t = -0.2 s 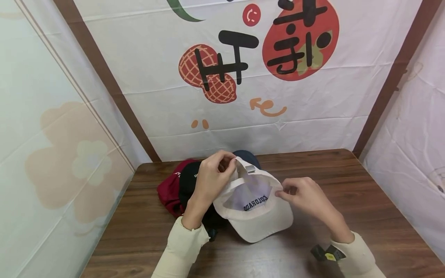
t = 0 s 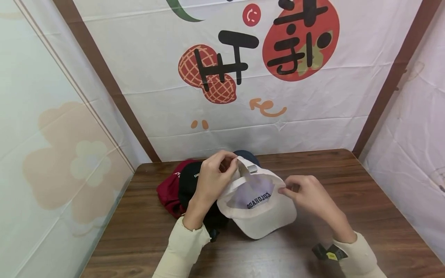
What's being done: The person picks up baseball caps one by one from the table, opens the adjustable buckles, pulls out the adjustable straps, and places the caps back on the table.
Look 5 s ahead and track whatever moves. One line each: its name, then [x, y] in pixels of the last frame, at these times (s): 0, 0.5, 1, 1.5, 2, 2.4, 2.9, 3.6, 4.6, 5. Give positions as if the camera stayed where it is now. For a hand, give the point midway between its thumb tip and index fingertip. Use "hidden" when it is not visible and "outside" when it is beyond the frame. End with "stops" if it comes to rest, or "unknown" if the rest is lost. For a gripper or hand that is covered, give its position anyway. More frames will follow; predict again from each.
white baseball cap: [257, 198] [265, 191] [271, 180] [278, 175] [283, 170] [287, 165] [291, 162] [296, 164] [302, 170] [302, 173]
left hand: [228, 160] [233, 162] [243, 161] [253, 162] [262, 162] [268, 162] [273, 163] [283, 170] [291, 181] [292, 184]
right hand: [272, 192] [280, 182] [288, 172] [296, 167] [300, 162] [303, 159] [306, 158] [312, 160] [318, 165] [319, 168]

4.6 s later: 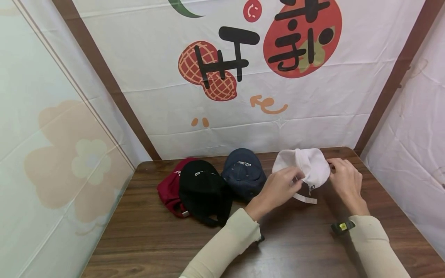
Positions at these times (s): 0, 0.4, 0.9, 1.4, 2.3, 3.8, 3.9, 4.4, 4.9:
left hand: [292, 178] [293, 182] [295, 189] [295, 193] [288, 190] [248, 179] [246, 178] [234, 179] [230, 184]
right hand: [319, 163] [320, 166] [320, 170] [317, 173] [317, 168] [265, 181] [263, 183] [254, 188] [253, 196]

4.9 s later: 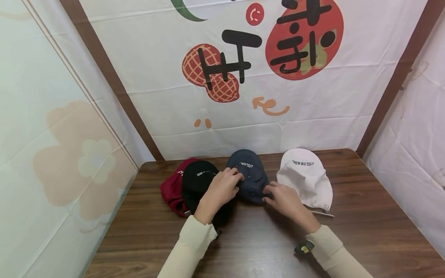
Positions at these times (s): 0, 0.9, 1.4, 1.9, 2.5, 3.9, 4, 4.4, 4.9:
navy blue baseball cap: [248, 177] [250, 176] [251, 175] [250, 174] [250, 173] [250, 165] [250, 164] [253, 165] [256, 170]
left hand: [232, 184] [231, 174] [231, 168] [243, 182] [251, 188] [249, 173] [249, 172] stops
right hand: [254, 197] [257, 188] [258, 180] [260, 174] [262, 171] [266, 178] [266, 176] [268, 174] [268, 171]

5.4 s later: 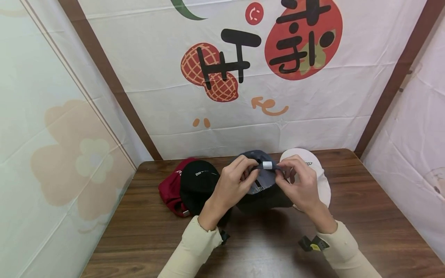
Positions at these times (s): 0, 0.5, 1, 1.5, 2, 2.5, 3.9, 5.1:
navy blue baseball cap: [261, 181] [268, 203] [268, 204] [271, 206] [272, 208] [270, 213] stops
left hand: [249, 169] [250, 171] [256, 168] [260, 169] [258, 166] [255, 165] [252, 165] [250, 163]
right hand: [268, 167] [268, 168] [267, 167] [266, 166] [262, 169] [258, 169] [259, 170] [262, 170]

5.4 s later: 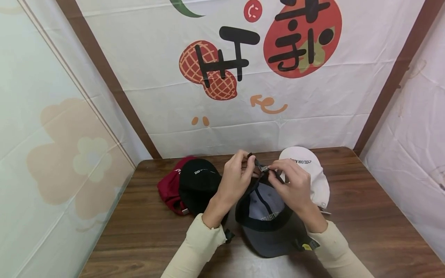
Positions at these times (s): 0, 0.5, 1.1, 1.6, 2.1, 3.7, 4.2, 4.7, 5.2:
left hand: [245, 160] [245, 160] [247, 166] [249, 169] [247, 168] [243, 169] [242, 169] [239, 168] [238, 168]
right hand: [262, 168] [258, 167] [252, 168] stops

